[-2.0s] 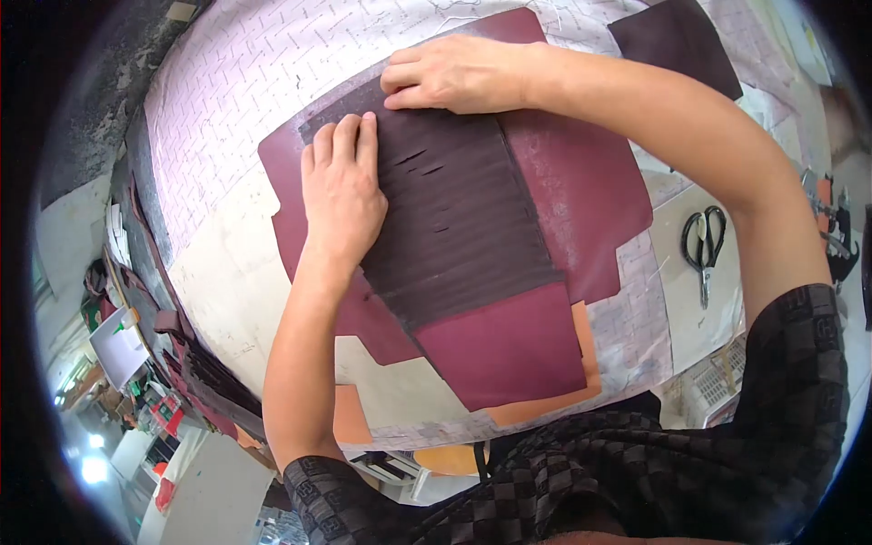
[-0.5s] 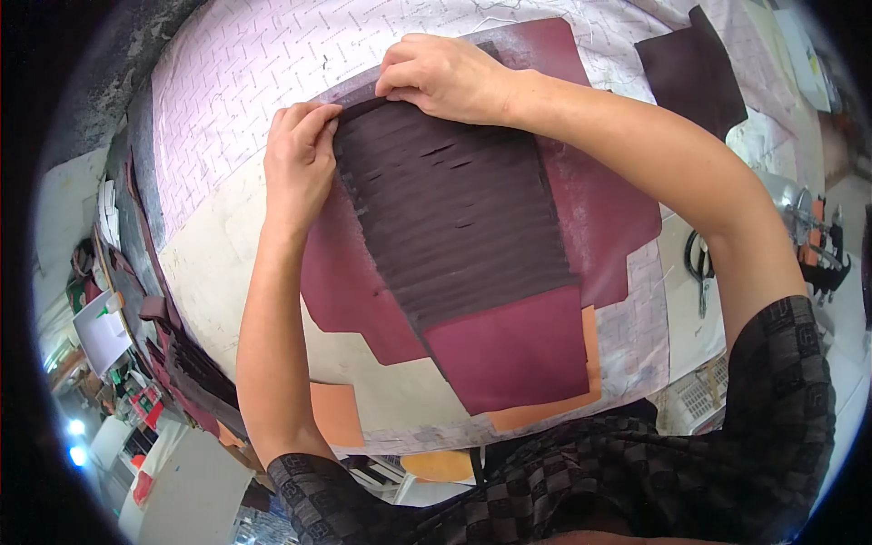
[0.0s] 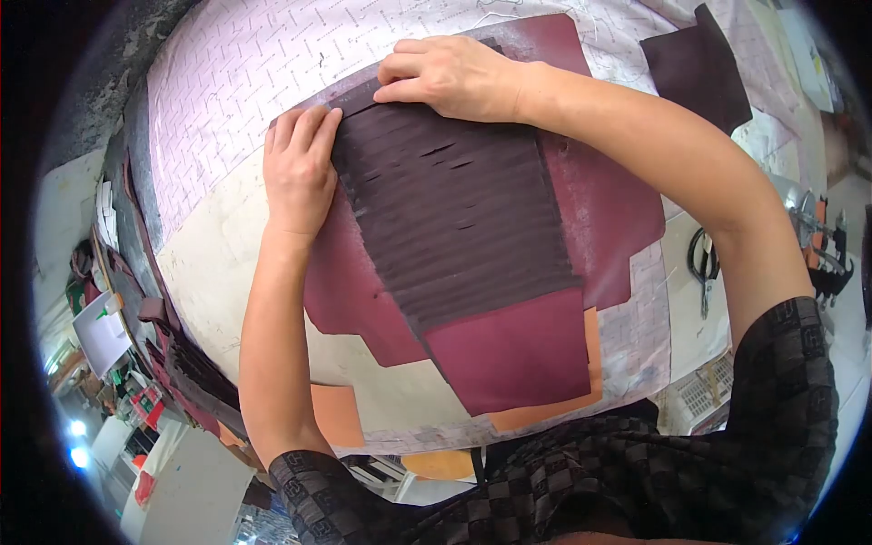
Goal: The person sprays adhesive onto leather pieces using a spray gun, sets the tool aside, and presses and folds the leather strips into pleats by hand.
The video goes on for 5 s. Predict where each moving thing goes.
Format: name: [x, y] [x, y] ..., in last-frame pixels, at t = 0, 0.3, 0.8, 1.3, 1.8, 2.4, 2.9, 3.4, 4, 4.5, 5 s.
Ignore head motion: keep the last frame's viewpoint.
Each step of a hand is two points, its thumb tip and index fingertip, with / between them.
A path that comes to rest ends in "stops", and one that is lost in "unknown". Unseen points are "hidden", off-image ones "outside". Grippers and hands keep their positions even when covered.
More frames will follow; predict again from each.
left hand: [316, 141]/[334, 110] [299, 166]/[309, 116] [363, 142]/[371, 88] [335, 138]/[316, 93] [340, 140]/[324, 104] [324, 134]/[317, 99] [316, 113]/[325, 97] [313, 149]/[331, 111] [368, 128]/[392, 78] [364, 125]/[376, 76] [393, 162]/[385, 117]
right hand: [404, 95]/[381, 94] [411, 100]/[385, 93] [472, 73]/[435, 75] [391, 89]/[378, 71] [396, 88]/[398, 73] [390, 95]/[382, 84] [387, 78]/[381, 75] [406, 90]/[381, 84] [446, 69]/[412, 69] [452, 73]/[419, 51] [439, 167]/[408, 133]

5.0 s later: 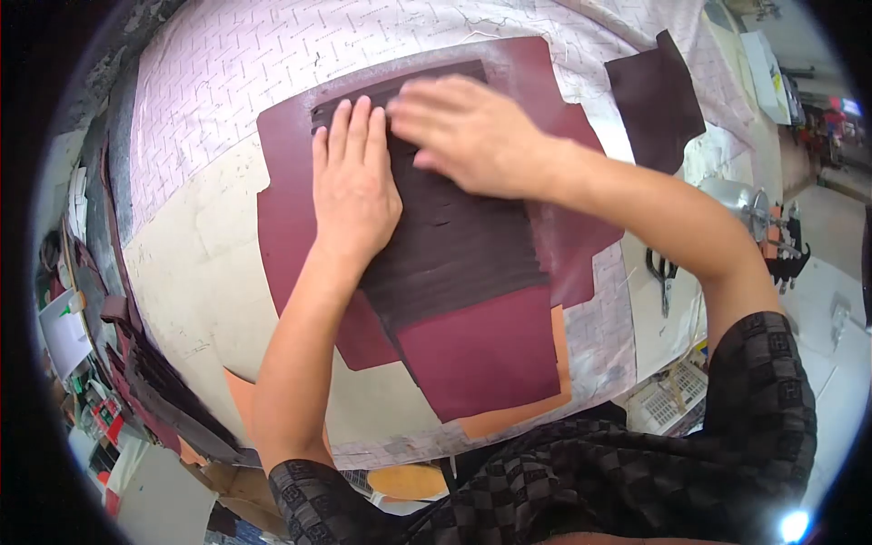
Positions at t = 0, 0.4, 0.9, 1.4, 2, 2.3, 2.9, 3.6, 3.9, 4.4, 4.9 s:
fanned stack of dark brown and burgundy leather pieces: [447, 245] [447, 245] [447, 245] [447, 245] [447, 245] [447, 245] [448, 239] [450, 287] [455, 294] [483, 368] [473, 439]
left hand: [376, 155]/[374, 110] [384, 157]/[374, 118] [384, 159]/[373, 123] [383, 163]/[369, 129] [394, 105]/[387, 87] [393, 90]/[384, 71] [413, 90]/[419, 55] [370, 152]/[385, 147] [345, 177]/[356, 165] [348, 376]/[346, 322] [366, 469]/[347, 431]
right hand: [422, 160]/[397, 124] [442, 191]/[420, 152] [445, 254]/[428, 221] [483, 240]/[465, 213] [456, 72]/[458, 61] [456, 65]/[461, 56] [455, 67]/[456, 52] [498, 223]/[481, 183] [500, 284]/[498, 236] [527, 352]/[514, 321] [501, 404]/[457, 385]

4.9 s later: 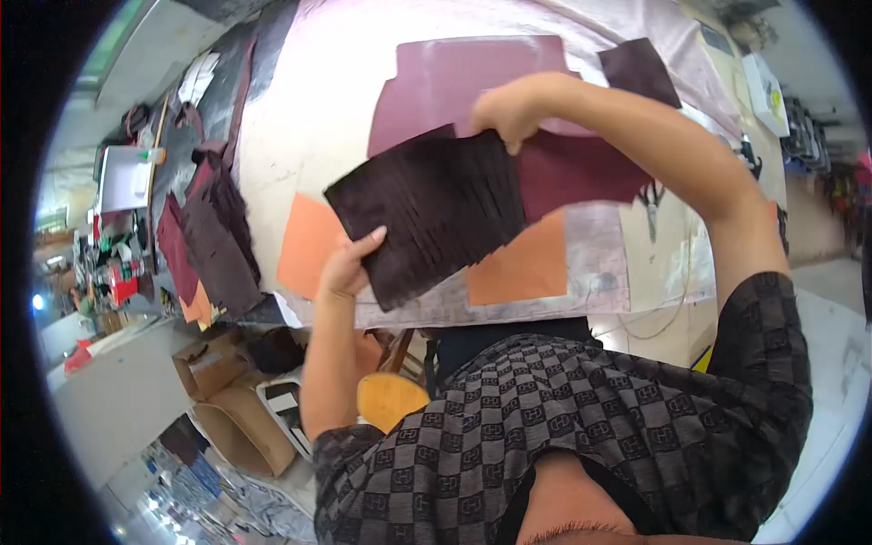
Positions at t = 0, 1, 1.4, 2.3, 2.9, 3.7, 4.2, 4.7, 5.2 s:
fanned stack of dark brown and burgundy leather pieces: [490, 188] [384, 166] stops
left hand: [383, 228]/[381, 201] [413, 411]/[416, 402] [415, 401]/[415, 392] [436, 369]/[432, 342] [449, 377]/[453, 364] [458, 376]/[471, 358] [478, 373]/[482, 354] [533, 332]/[529, 324] [512, 309]/[514, 318]
right hand: [516, 150]/[487, 143] [575, 408]/[575, 394] [584, 427]/[585, 418] [578, 322]/[575, 278] [546, 339]/[515, 297] [524, 368]/[510, 341] [520, 332]/[510, 323] [541, 309]/[537, 299] [545, 341]/[521, 298]

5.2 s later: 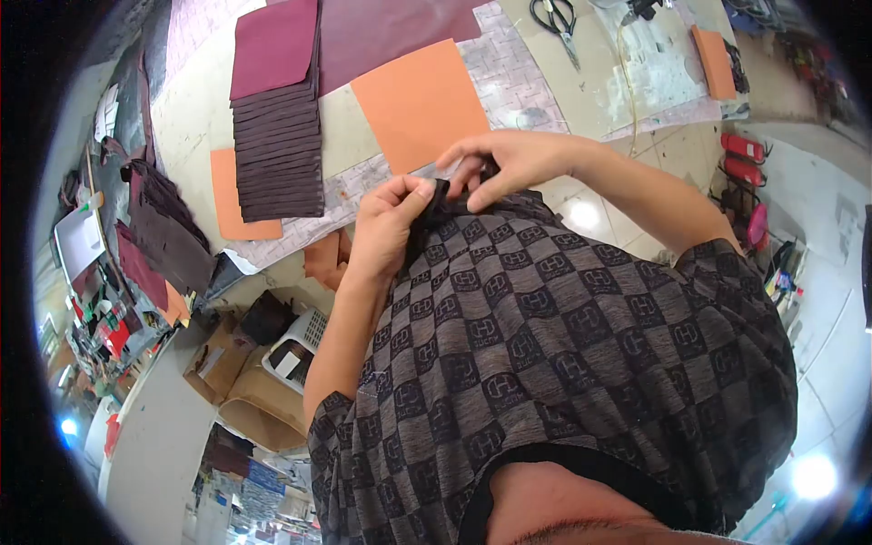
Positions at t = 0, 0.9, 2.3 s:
left hand: [425, 182]/[430, 191] [438, 182]/[442, 194] [481, 177]/[471, 187]
right hand: [466, 204]/[435, 170] [463, 217]/[461, 203] [529, 211]/[516, 201]

